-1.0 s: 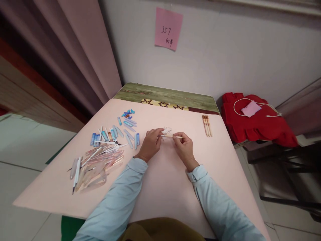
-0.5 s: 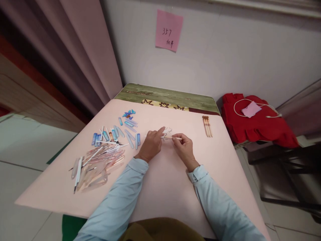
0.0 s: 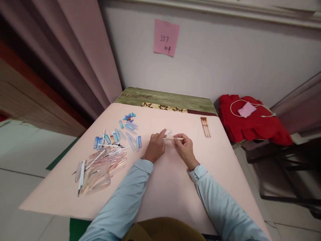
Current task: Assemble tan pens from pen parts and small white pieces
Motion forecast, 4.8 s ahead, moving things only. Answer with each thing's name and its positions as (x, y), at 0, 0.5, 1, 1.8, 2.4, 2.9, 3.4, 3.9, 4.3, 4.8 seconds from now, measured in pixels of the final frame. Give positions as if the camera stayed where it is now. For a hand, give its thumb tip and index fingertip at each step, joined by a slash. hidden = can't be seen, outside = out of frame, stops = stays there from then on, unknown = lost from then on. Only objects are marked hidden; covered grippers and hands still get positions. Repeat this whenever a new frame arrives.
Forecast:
tan pen barrel: (174, 139) (172, 139) (169, 142) (180, 130) (183, 132) (178, 130) (179, 130) (181, 134) (185, 135) (181, 140)
left hand: (163, 141)/(167, 130) (163, 142)/(167, 129) (162, 142)/(168, 129) (155, 135)/(156, 124) (157, 133)/(158, 123) (159, 136)/(160, 128) (156, 135)/(157, 128) (157, 137)/(158, 130) (154, 135)/(155, 129) (155, 135)/(155, 129)
right hand: (175, 139)/(175, 138) (173, 139)/(175, 139) (168, 145)/(165, 142) (181, 131)/(179, 130) (184, 133)/(182, 134) (179, 132)/(178, 132) (180, 131)/(179, 132) (182, 135)/(181, 136) (187, 138)/(187, 138) (208, 138)/(202, 136)

